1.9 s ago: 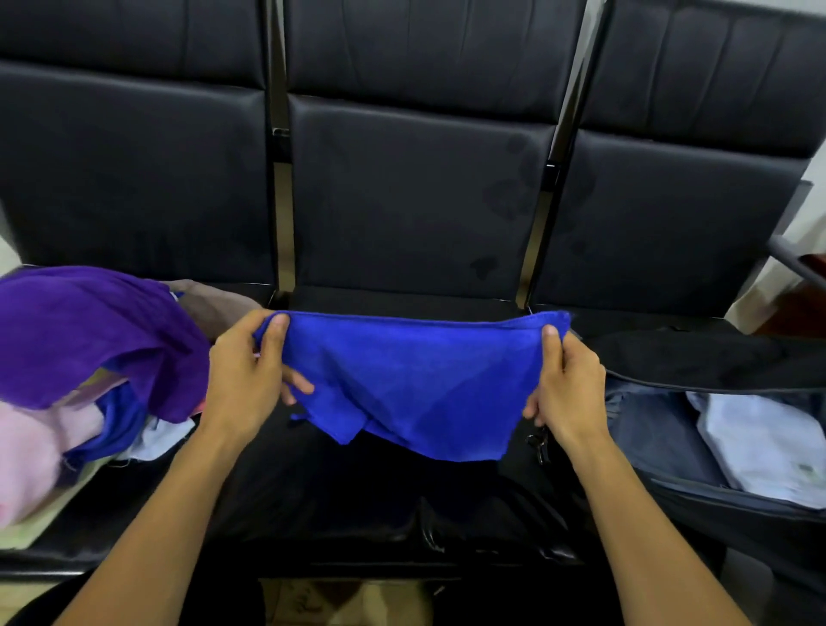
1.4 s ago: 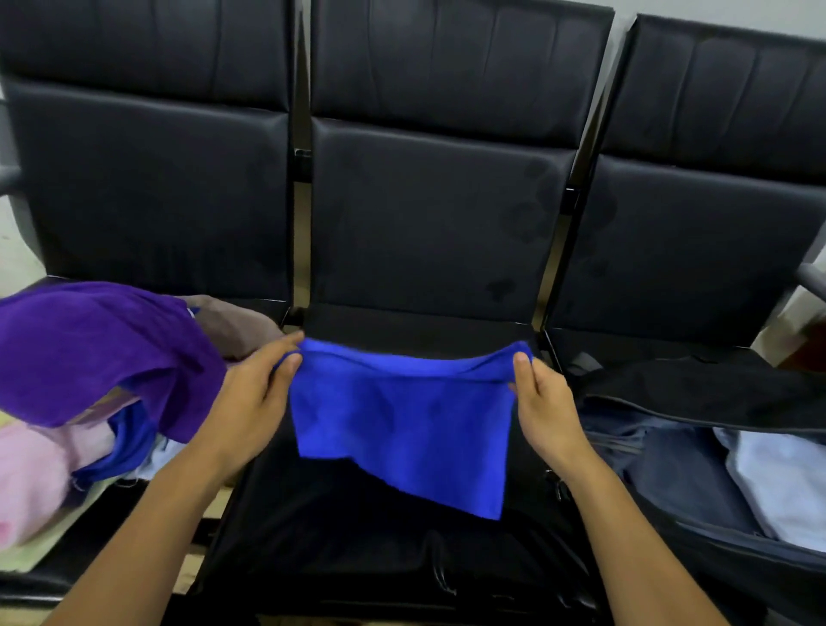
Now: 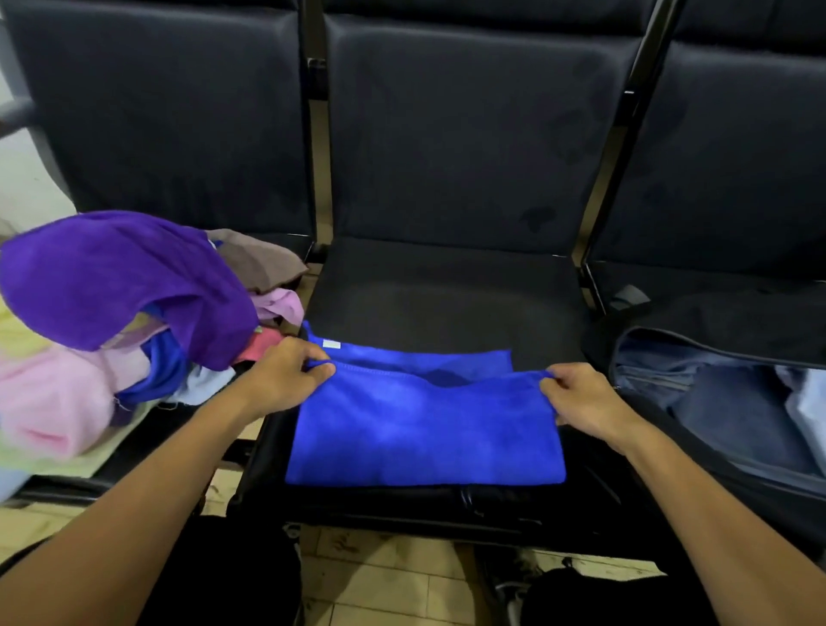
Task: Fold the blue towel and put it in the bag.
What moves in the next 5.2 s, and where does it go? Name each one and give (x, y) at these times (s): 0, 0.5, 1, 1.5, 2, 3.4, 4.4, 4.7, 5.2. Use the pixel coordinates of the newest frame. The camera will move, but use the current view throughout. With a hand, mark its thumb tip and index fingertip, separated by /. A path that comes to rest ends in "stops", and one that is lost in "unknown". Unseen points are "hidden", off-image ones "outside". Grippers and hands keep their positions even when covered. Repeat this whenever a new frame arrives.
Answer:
blue towel: (429, 419) (423, 411) (420, 409) (419, 399) (417, 404) (419, 374) (470, 387) (455, 382) (464, 409)
left hand: (329, 365)/(320, 383) (338, 365)/(330, 377) (338, 347)/(338, 357) (329, 331)/(328, 337) (322, 359)/(326, 358) (320, 329)/(321, 323) (326, 337)/(336, 335) (314, 361)/(311, 357) (321, 400)/(320, 394)
right hand: (548, 385)/(549, 405) (514, 369)/(514, 382) (497, 373)/(502, 373) (504, 351)/(508, 346) (507, 367)/(499, 367) (516, 325)/(518, 326) (611, 308)/(630, 303) (596, 345)/(588, 340) (600, 374)/(604, 372)

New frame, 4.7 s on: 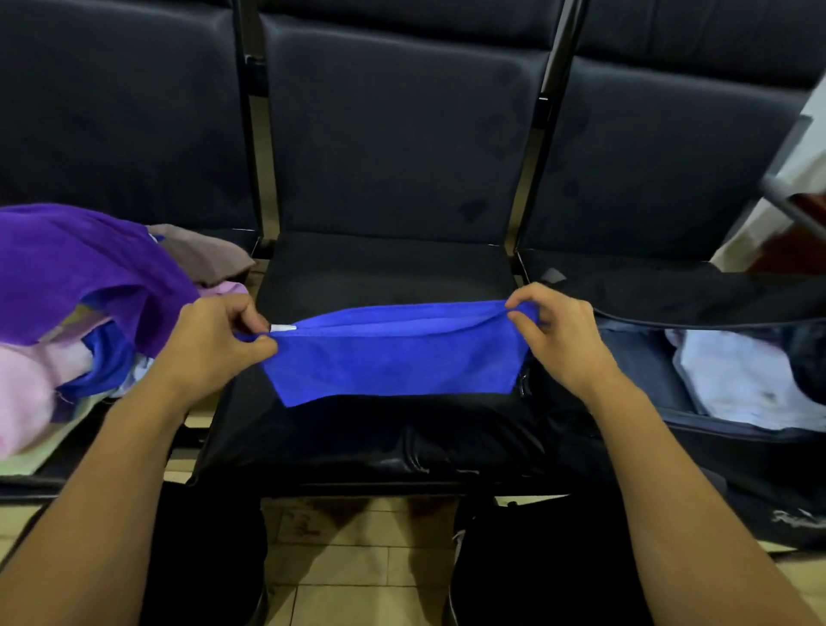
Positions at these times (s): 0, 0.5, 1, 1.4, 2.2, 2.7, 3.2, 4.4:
blue towel: (398, 352) (406, 375) (383, 336) (393, 347) (397, 373) (384, 363) (405, 353) (409, 324)
left hand: (266, 343)/(262, 338) (274, 376)/(273, 370) (242, 301)/(247, 289) (258, 287)/(264, 287) (386, 321)/(398, 301) (399, 314)/(402, 301) (354, 323)/(359, 327) (373, 299)/(367, 270)
right hand: (515, 314)/(508, 309) (520, 339)/(523, 336) (519, 316)/(513, 309) (545, 286)/(522, 304) (405, 312)/(393, 310) (391, 329)/(392, 322) (441, 315)/(443, 315) (452, 308)/(440, 297)

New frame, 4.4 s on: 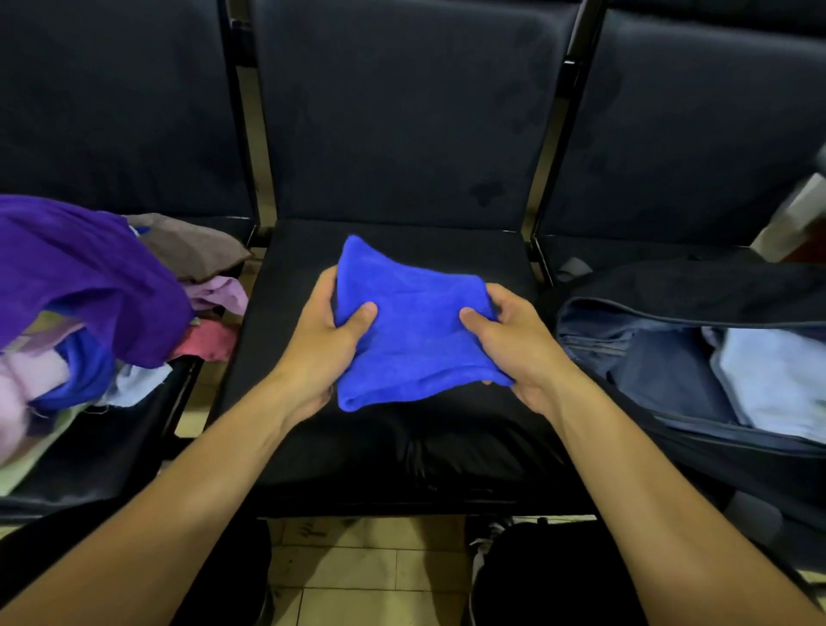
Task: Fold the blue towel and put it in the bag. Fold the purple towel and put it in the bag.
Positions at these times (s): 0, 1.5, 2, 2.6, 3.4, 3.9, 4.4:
blue towel: (416, 329) (802, 363) (801, 374) (803, 375) (785, 376) stops
left hand: (373, 301)/(366, 266) (772, 390)/(765, 350) (758, 409)/(739, 361) (718, 401)/(738, 341) (537, 298)/(558, 307) (275, 325)/(276, 343) (126, 340)/(96, 268)
right hand: (464, 309)/(451, 296) outside outside (758, 374)/(784, 358) (571, 279)/(549, 271) (321, 299)/(307, 298) (138, 377)/(112, 340)

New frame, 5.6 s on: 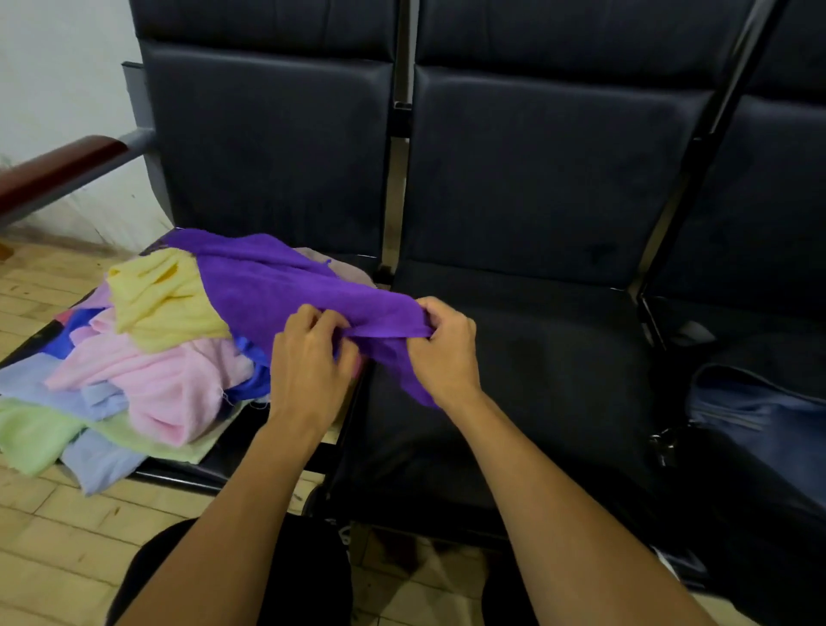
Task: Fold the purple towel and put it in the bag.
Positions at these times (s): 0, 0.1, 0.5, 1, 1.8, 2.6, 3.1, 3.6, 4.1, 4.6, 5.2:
purple towel: (307, 299) (356, 314) (462, 351) (508, 390) (502, 324) (507, 441) (492, 446) (479, 454) (482, 442) (497, 373) (505, 406)
left hand: (345, 342)/(346, 329) (343, 347)/(346, 331) (393, 327)/(397, 326) (423, 371)/(430, 375) (420, 349)/(429, 347) (450, 424)/(448, 434) (439, 373)/(436, 376) (451, 390)/(447, 388) (453, 365)/(453, 365) (437, 336)/(439, 329) (422, 368)/(427, 359)
right hand: (403, 323)/(398, 311) (449, 315)/(442, 306) (610, 345)/(598, 336) (730, 379)/(706, 387) (696, 353)/(674, 351) (659, 429)/(666, 455) (625, 407)/(625, 412) (603, 430)/(605, 419) (600, 416)/(617, 417) (655, 379)/(666, 377) (720, 397)/(718, 389)

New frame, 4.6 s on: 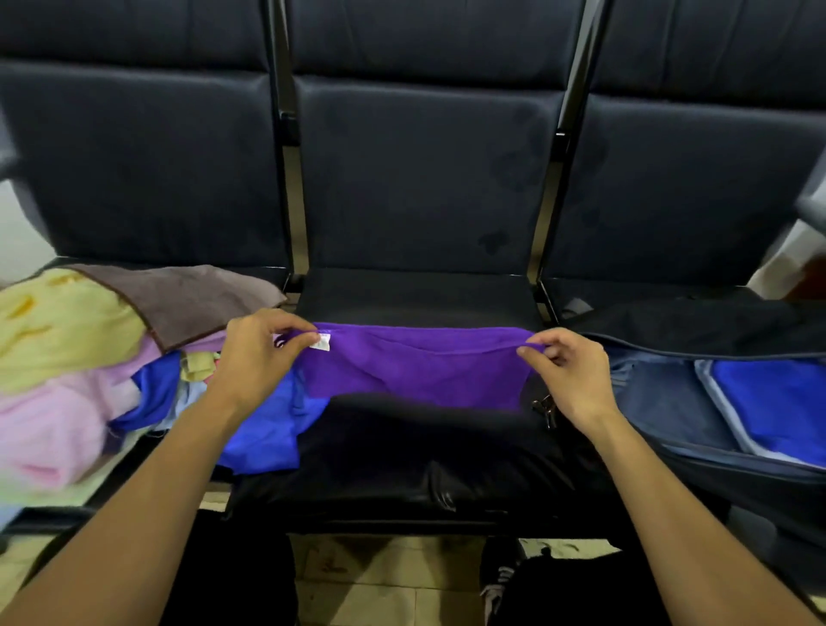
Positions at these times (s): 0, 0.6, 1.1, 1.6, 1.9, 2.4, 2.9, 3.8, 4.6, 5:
purple towel: (416, 365) (421, 403) (402, 353) (414, 412) (408, 410) (428, 400) (402, 414) (444, 393) (429, 367) (413, 388)
left hand: (314, 338)/(315, 331) (289, 371)/(288, 361) (280, 319)/(283, 313) (372, 341)/(376, 330) (400, 342)/(409, 333) (391, 369)/(411, 339) (397, 349)/(402, 342) (393, 375)/(364, 369) (374, 349)/(362, 341) (356, 312)/(381, 326)
right hand: (519, 351)/(524, 348) (555, 360)/(555, 353) (530, 323)/(526, 328) (446, 323)/(445, 332) (410, 338)/(409, 337) (416, 342)/(411, 332) (395, 362)/(396, 351) (472, 322)/(469, 316) (477, 320)/(469, 323) (462, 318)/(452, 314)

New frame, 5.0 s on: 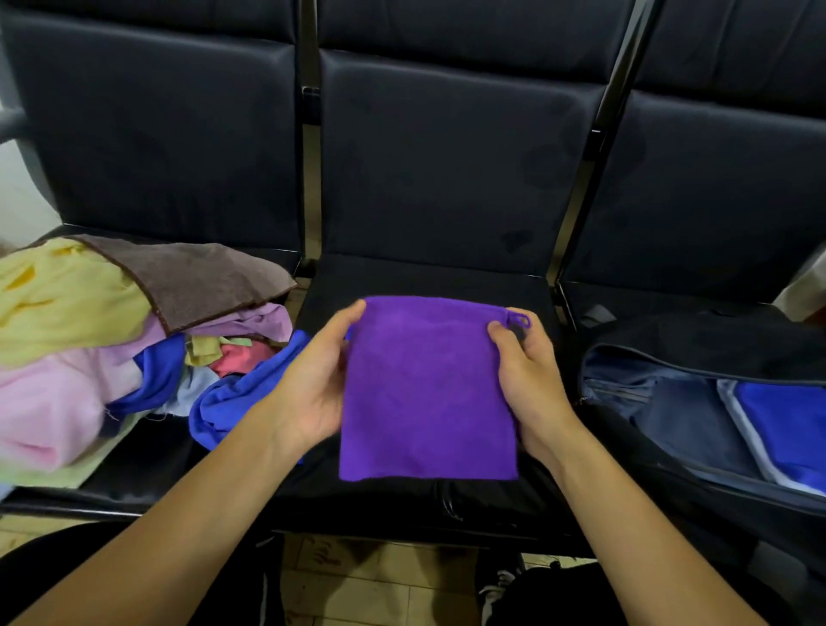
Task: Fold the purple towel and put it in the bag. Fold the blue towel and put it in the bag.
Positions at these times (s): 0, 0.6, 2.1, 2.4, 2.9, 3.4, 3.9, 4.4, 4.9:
purple towel: (429, 390) (458, 360) (789, 431) (792, 424) stops
blue towel: (245, 403) (245, 403) (245, 403) (245, 403) (245, 403) (272, 396) (270, 412) (353, 397) (439, 378)
left hand: (380, 310)/(406, 327) (437, 333)/(447, 309) (808, 464)/(770, 410) (754, 401)/(748, 403) (488, 353)/(505, 362) (307, 373)/(308, 345) (325, 347)/(318, 363) (397, 352)/(371, 365) (397, 356)/(388, 353)
right hand: (490, 323)/(479, 318) (519, 345)/(505, 343) outside (777, 403)/(766, 393) (511, 361)/(500, 359) (340, 414)/(345, 396) (322, 382)/(327, 347) (397, 354)/(417, 373) (474, 365)/(486, 333)

